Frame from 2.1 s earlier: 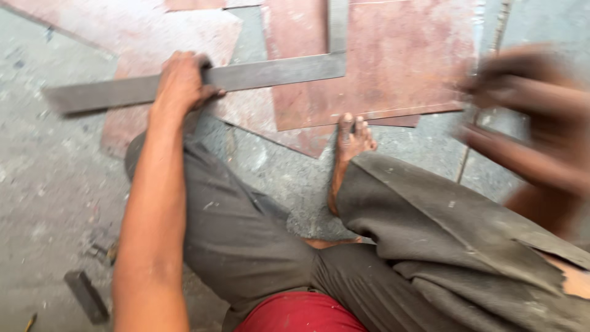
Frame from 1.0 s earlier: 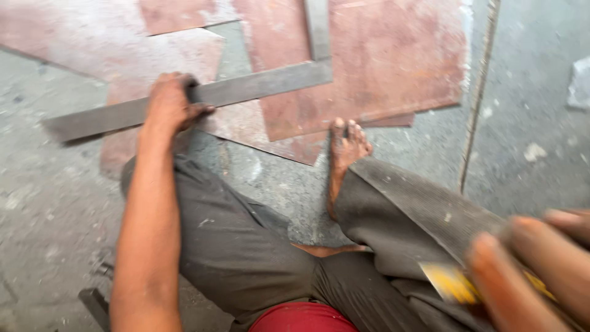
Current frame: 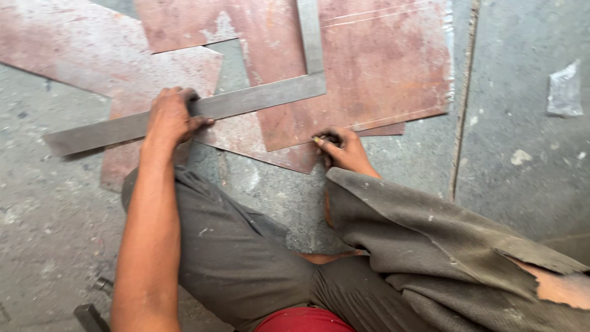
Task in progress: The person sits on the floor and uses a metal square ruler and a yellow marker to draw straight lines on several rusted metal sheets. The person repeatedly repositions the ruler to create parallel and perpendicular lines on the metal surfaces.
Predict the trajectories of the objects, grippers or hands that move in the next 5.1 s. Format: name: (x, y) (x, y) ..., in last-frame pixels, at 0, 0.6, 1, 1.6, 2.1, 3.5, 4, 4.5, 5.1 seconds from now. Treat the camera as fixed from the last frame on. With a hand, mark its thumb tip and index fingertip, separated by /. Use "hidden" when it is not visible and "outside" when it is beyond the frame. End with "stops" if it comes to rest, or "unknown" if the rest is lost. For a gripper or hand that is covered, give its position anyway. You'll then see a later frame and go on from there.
steel L-shaped square ruler: (221, 105) (219, 97) (239, 76) (246, 69) outside (334, 24) (336, 21) (336, 29) (328, 21)
yellow marker: (322, 139) (353, 60) (402, 54) (397, 64) (392, 70) hidden hidden hidden hidden
left hand: (212, 123)/(197, 100) (208, 116)/(191, 93) (236, 94)/(221, 70) (241, 87)/(224, 65) outside outside outside outside (337, 2)/outside
right hand: (319, 141)/(316, 139) (347, 45)/(342, 46) (391, 49)/(388, 41) (391, 64)/(391, 50) (387, 70)/(386, 57) (337, 123)/(361, 103) (335, 123)/(357, 103) (335, 123)/(357, 103) (333, 120)/(354, 100)

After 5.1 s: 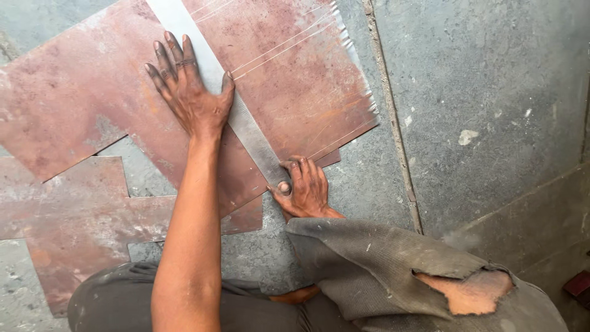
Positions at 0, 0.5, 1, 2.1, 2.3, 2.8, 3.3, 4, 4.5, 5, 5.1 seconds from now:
steel L-shaped square ruler: (228, 100) (225, 94) (215, 74) (227, 114) (228, 123) (172, 130) (141, 203) (154, 190) (148, 190) (159, 182) (158, 184)
yellow marker: hidden (306, 98) outside (291, 156) (303, 178) (270, 219) (294, 139) (291, 135) (293, 141) (296, 125) (295, 128)
left hand: (231, 73)/(183, 34) (234, 71)/(182, 30) (229, 66)/(178, 24) (218, 88)/(173, 43) (215, 112)/(191, 91) (209, 169)/(180, 156) (129, 242)/(93, 231) (137, 218)/(106, 208) (126, 226)/(96, 212) (132, 222)/(103, 217) (132, 222)/(103, 216)
right hand: (271, 190)/(284, 163) (307, 98)/(299, 87) outside (305, 200)/(288, 187) (310, 181)/(310, 176) (278, 229)/(267, 213) (288, 143)/(281, 132) (284, 135)/(278, 128) (290, 142)/(285, 133) (281, 122)/(287, 122) (284, 126)/(290, 124)

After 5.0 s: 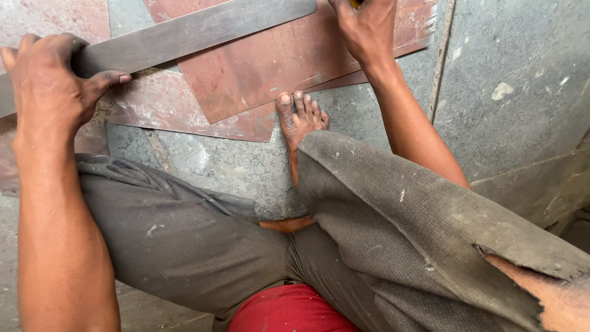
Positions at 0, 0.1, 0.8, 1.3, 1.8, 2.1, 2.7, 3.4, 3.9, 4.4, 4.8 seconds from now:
steel L-shaped square ruler: (161, 42) (159, 44) (156, 42) outside outside (160, 56) (171, 44) stops
yellow marker: (355, 4) (352, 8) (313, 24) (361, 10) (365, 20) (359, 5) (328, 7) (300, 16) outside (309, 20) (305, 24)
left hand: (121, 85)/(82, 67) (120, 85)/(81, 65) (117, 84)/(76, 65) outside (97, 20)/(43, 25) (122, 89)/(66, 74) (122, 81)/(80, 62) (122, 82)/(79, 60) (121, 78)/(77, 55) (119, 84)/(74, 65) (121, 80)/(75, 54)
right hand: outside (340, 1)/(347, 1) (311, 23)/(311, 14) (360, 13)/outside (363, 17)/(357, 10) (348, 1)/outside (317, 7)/outside (308, 20)/(308, 20) outside (303, 25)/(304, 17) (315, 69)/(313, 68)

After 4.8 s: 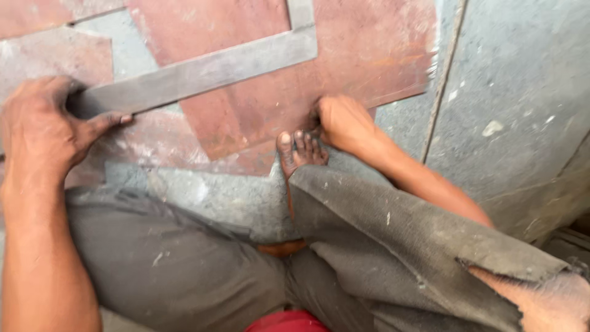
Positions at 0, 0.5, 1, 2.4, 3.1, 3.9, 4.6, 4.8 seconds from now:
steel L-shaped square ruler: (171, 83) (175, 82) (176, 84) (141, 98) (115, 111) (128, 105) stops
yellow marker: (309, 74) (304, 80) (288, 74) (324, 92) (311, 109) (212, 122) (197, 114) (196, 115)
left hand: (122, 121)/(76, 97) (123, 124)/(79, 100) (127, 126)/(83, 106) (98, 148)/(55, 121) (96, 146)/(49, 121) (104, 142)/(56, 113) (105, 141)/(57, 111) (106, 140)/(58, 109)
right hand: (316, 110)/(314, 108) (300, 84)/(302, 74) (296, 76)/(298, 76) (316, 96)/(319, 84) (302, 107)/(301, 101) (212, 126)/(209, 120) (206, 114)/(203, 112) (205, 116)/(202, 112)

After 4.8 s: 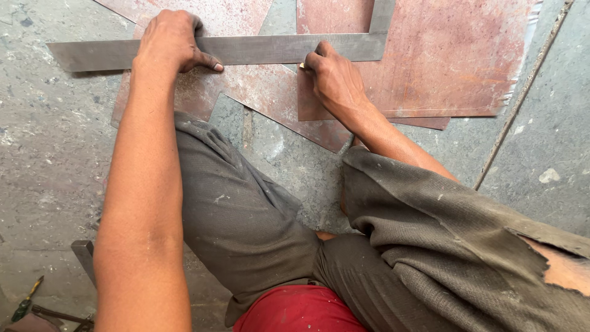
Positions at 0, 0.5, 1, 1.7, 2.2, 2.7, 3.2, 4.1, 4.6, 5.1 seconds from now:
steel L-shaped square ruler: (247, 50) (246, 50) (248, 49) (250, 50) (250, 51) (251, 50) (251, 50) (252, 53) (252, 51) (216, 63)
yellow marker: (303, 66) (305, 66) (304, 65) (329, 71) (323, 66) (323, 67) (327, 86) (333, 117) (337, 116) (335, 125)
left hand: (220, 72)/(196, 38) (219, 71)/(196, 37) (220, 70)/(197, 39) (220, 73)/(193, 50) (221, 74)/(195, 48) (221, 74)/(196, 44) (221, 72)/(196, 47) (219, 78)/(192, 47) (216, 71)/(190, 40) (194, 93)/(155, 70)
right hand: (311, 68)/(309, 66) (310, 70)/(311, 69) (307, 88)/(310, 83) (326, 73)/(327, 67) (330, 68)/(329, 69) (328, 71)/(326, 67) (333, 74)/(334, 75) (333, 120)/(334, 115) (338, 121)/(339, 115) (340, 132)/(334, 118)

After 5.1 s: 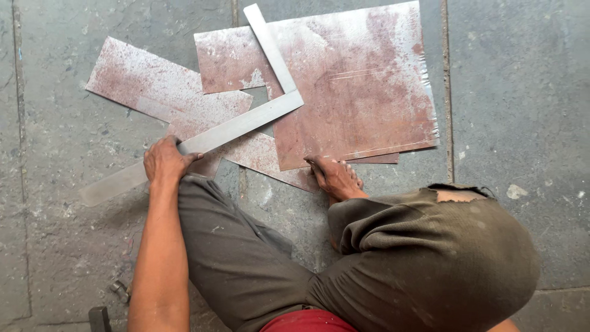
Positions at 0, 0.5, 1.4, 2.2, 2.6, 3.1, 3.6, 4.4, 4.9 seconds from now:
steel L-shaped square ruler: (219, 135) (216, 126) (219, 128) (220, 90) (229, 63) (262, 66) (276, 61) (272, 60) (271, 61)
yellow marker: (310, 161) hidden hidden hidden hidden hidden hidden (360, 61) (353, 60)
large notched rusty metal sheet: (327, 85) (327, 85) (327, 85) (327, 85) (326, 78) (349, 76) (341, 78) stops
left hand: (203, 156)/(177, 144) (197, 146)/(169, 133) (204, 151)/(182, 137) (194, 130)/(170, 121) (209, 92)/(183, 83) (245, 76)/(227, 62) (254, 72)/(240, 56) stops
right hand: (315, 166)/(308, 156) (322, 169)/(316, 161) (321, 170)/(314, 162) (374, 130)/(373, 123) (422, 133)/(440, 123) (443, 87)/(443, 80) (380, 69)/(378, 64) (355, 63)/(358, 58) (357, 56)/(356, 59)

